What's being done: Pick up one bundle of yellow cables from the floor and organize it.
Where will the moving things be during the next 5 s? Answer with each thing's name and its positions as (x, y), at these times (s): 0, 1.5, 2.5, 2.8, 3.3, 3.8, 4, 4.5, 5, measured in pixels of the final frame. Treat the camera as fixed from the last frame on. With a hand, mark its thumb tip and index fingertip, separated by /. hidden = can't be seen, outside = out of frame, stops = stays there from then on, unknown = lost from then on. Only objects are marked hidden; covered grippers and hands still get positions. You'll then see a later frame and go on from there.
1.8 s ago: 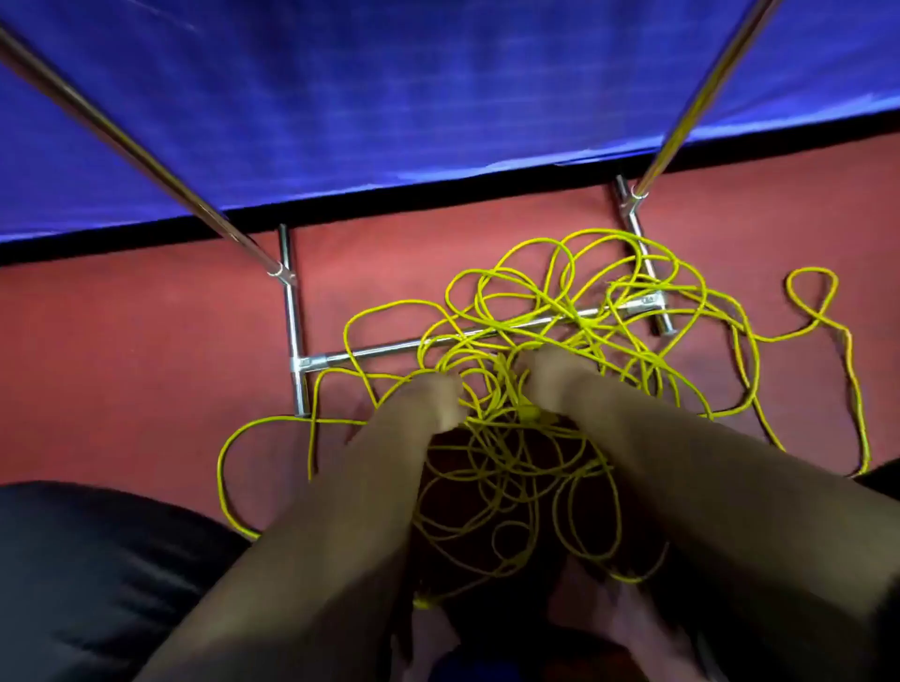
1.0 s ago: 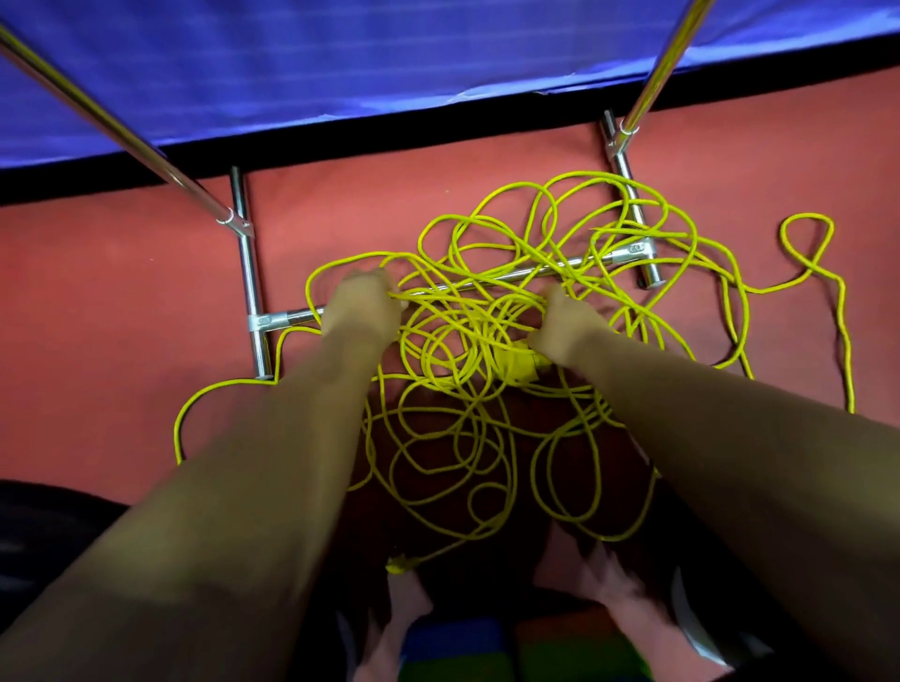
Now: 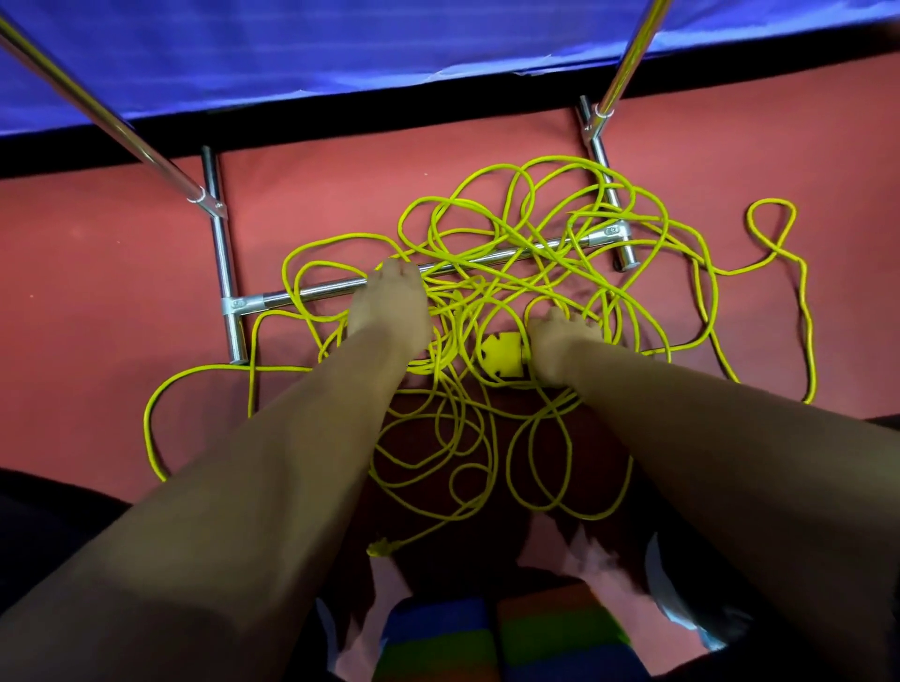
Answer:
yellow extension cable: (485, 316) (465, 327) (449, 340) (435, 339) (431, 412) (402, 513) (416, 507) (424, 476) (426, 501)
left hand: (411, 306)/(403, 278) (380, 308)/(353, 303) (290, 475)/(278, 482) (324, 461)/(348, 395) (284, 217)/(282, 241) unknown
right hand: (549, 358)/(540, 328) (516, 363)/(515, 344) (408, 533)/(406, 525) (366, 432)/(361, 430) (357, 313)/(377, 311) outside outside outside outside

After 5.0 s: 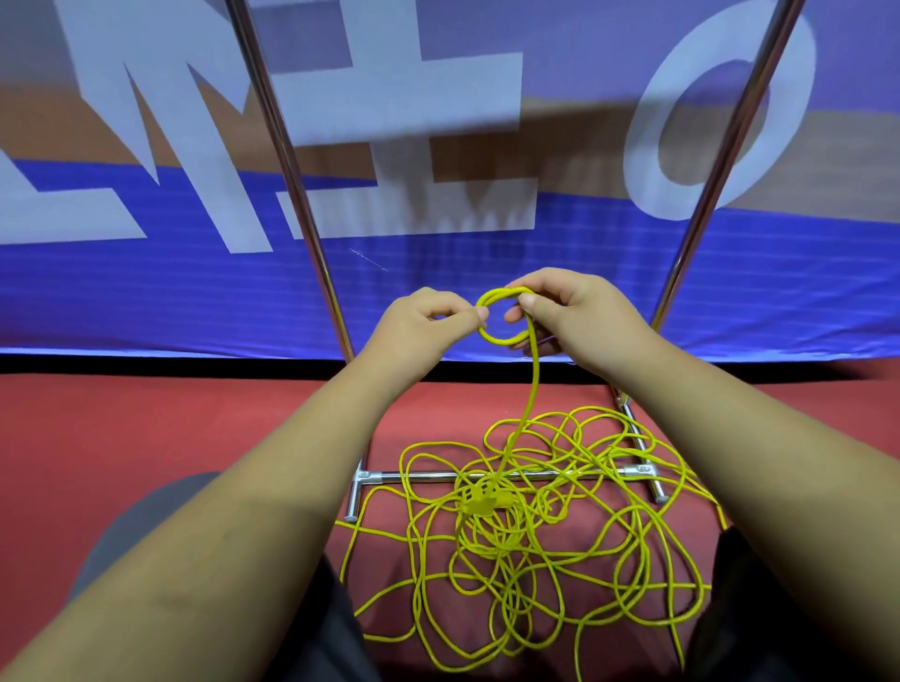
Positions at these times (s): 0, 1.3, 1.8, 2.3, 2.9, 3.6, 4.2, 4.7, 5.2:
left hand: (486, 309)/(481, 323) (464, 309)/(470, 315) (423, 274)/(434, 270) (428, 299)/(439, 291) (406, 371)/(403, 387) (450, 301)/(458, 300) (521, 359)/(502, 346) (471, 348)/(479, 343) (468, 345)/(471, 331)
right hand: (528, 297)/(509, 299) (490, 310)/(499, 327) (524, 320)/(502, 315) (516, 297)/(510, 294) (635, 237)/(612, 229) (530, 300)/(517, 288) (547, 304)/(531, 299) (537, 329)/(551, 379) (503, 363)/(496, 384)

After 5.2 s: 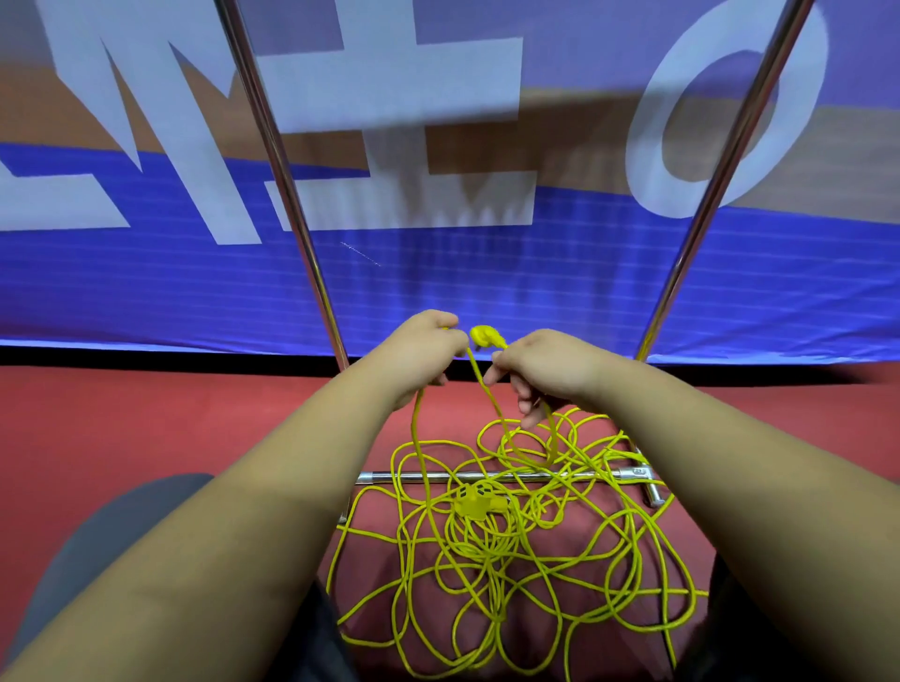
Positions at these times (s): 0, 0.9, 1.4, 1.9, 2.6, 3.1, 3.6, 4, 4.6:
yellow extension cable: (501, 523) (501, 520) (507, 514) (510, 490) (520, 527) (533, 525) (531, 524) (527, 523) (520, 524)
left hand: (461, 344)/(465, 330) (479, 425)/(494, 415) (475, 370)/(488, 380) (399, 96)/(430, 92) (471, 415)/(473, 426) (447, 500)/(445, 510) (452, 354)/(443, 377) (478, 328)/(492, 315) (516, 362)/(508, 354)
right hand: (497, 364)/(490, 385) (520, 298)/(510, 312) (589, 225)/(568, 235) (601, 150)/(570, 154) (596, 229)/(566, 246) (650, 214)/(619, 222) (615, 277)/(591, 287) (570, 318)/(550, 321) (524, 338)/(514, 356)

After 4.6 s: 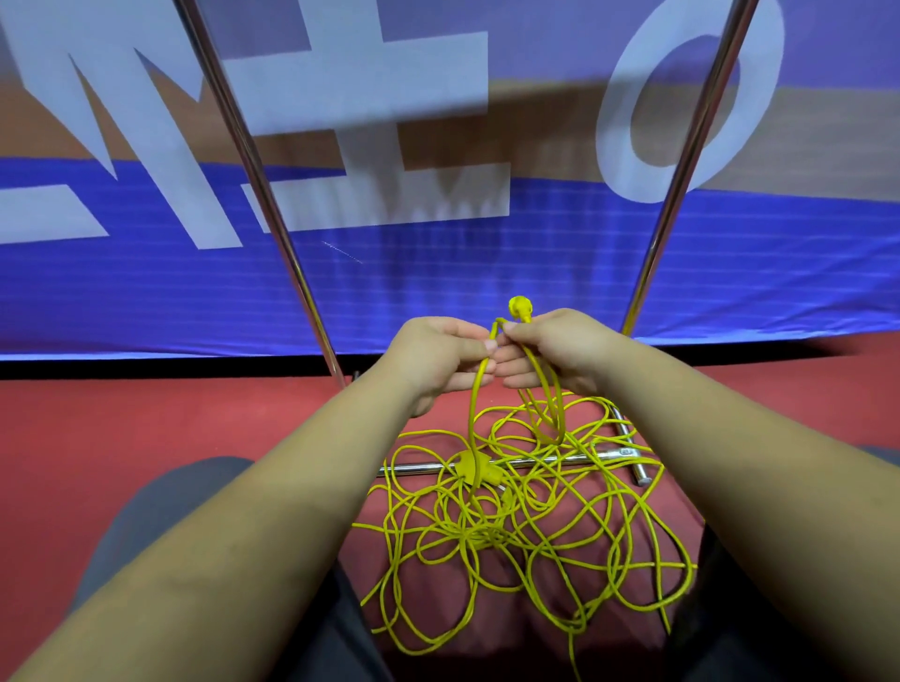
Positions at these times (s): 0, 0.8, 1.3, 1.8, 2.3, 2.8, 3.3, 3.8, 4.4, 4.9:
left hand: (493, 351)/(487, 344) (493, 484)/(505, 455) (474, 362)/(481, 359) (442, 373)/(456, 381) (436, 371)/(436, 377) (428, 476)/(433, 481) (426, 496)/(458, 479) (464, 488)/(449, 482) (409, 178)/(432, 157) (429, 316)/(459, 303)
right hand: (501, 328)/(493, 345) (520, 288)/(508, 298) (585, 241)/(569, 239) (554, 261)/(546, 268) (528, 306)/(512, 322) (582, 238)/(560, 239) (597, 229)/(572, 231) (595, 241)/(564, 244) (546, 279)/(520, 296) (510, 345)/(530, 351)

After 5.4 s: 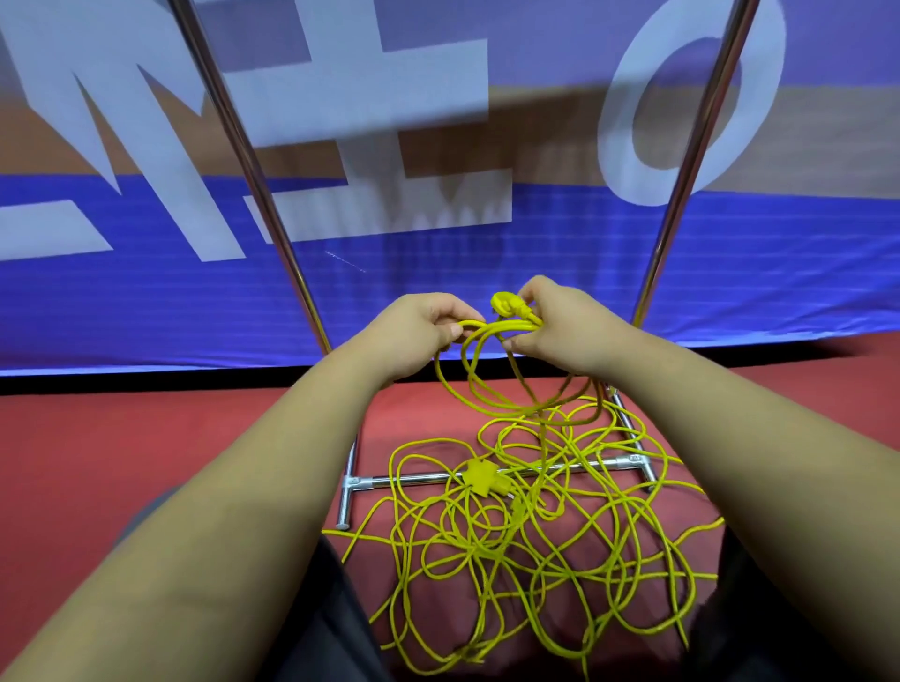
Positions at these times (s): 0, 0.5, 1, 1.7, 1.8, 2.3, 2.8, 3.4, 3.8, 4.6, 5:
yellow extension cable: (513, 518) (519, 516) (526, 511) (545, 512) (536, 512) (524, 509) (510, 511) (509, 512) (516, 510) (531, 508) (520, 514)
left hand: (449, 328)/(475, 325) (477, 339)/(488, 307) (484, 407)/(473, 401) (496, 532)/(501, 545) (496, 470)/(494, 491) (450, 285)/(457, 287) (461, 335)/(465, 317) (470, 320)/(469, 318) (440, 316)/(443, 320) (504, 443)/(505, 455) (401, 297)/(422, 299)
right hand: (506, 340)/(523, 320) (516, 331)/(541, 343) (540, 295)/(535, 312) (571, 268)/(573, 289) (562, 269)/(564, 297) (519, 284)/(539, 333) (505, 313)/(500, 327) (482, 332)/(472, 353) (485, 309)/(494, 338) (577, 206)/(574, 231) (558, 216)/(560, 250)

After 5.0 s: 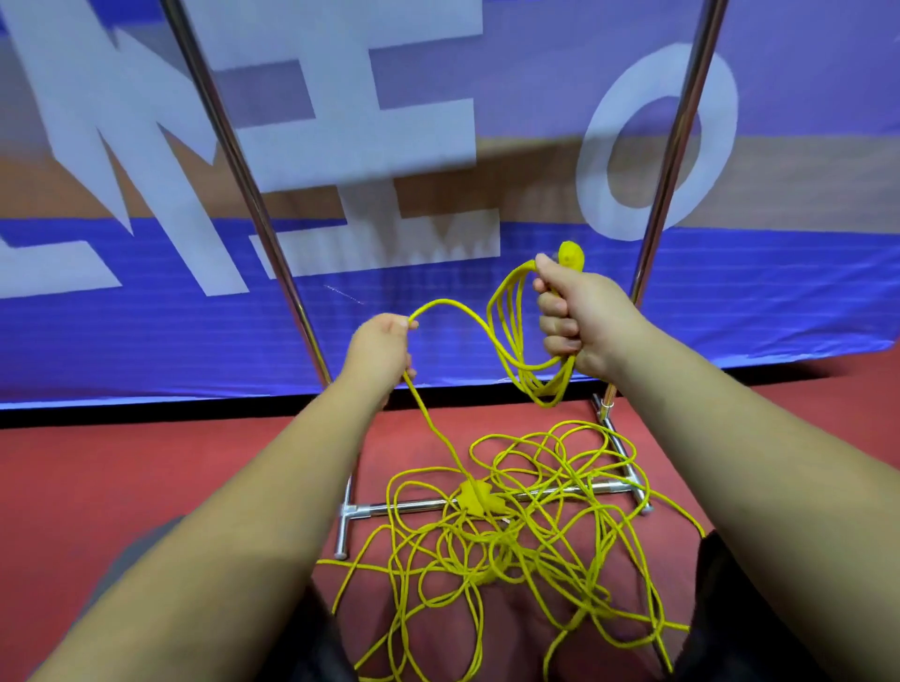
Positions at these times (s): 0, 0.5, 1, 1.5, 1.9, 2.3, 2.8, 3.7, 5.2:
yellow extension cable: (512, 534) (487, 528) (495, 536) (496, 532) (501, 533) (499, 530) (507, 532) (506, 537) (518, 531)
left hand: (397, 329)/(417, 331) (328, 65)/(356, 80) (446, 256)/(455, 267) (443, 353)/(450, 353) (424, 369)/(447, 382) (444, 335)/(457, 318) (504, 392)/(505, 412) (473, 365)/(474, 374) (530, 439)/(490, 409)
right hand: (539, 256)/(541, 286) (523, 213)/(522, 246) (484, 282)/(496, 297) (492, 321)/(503, 341) (495, 346)/(499, 359) (479, 360)/(470, 374) (514, 324)/(503, 342) (483, 362)/(477, 375) (530, 303)/(526, 324)

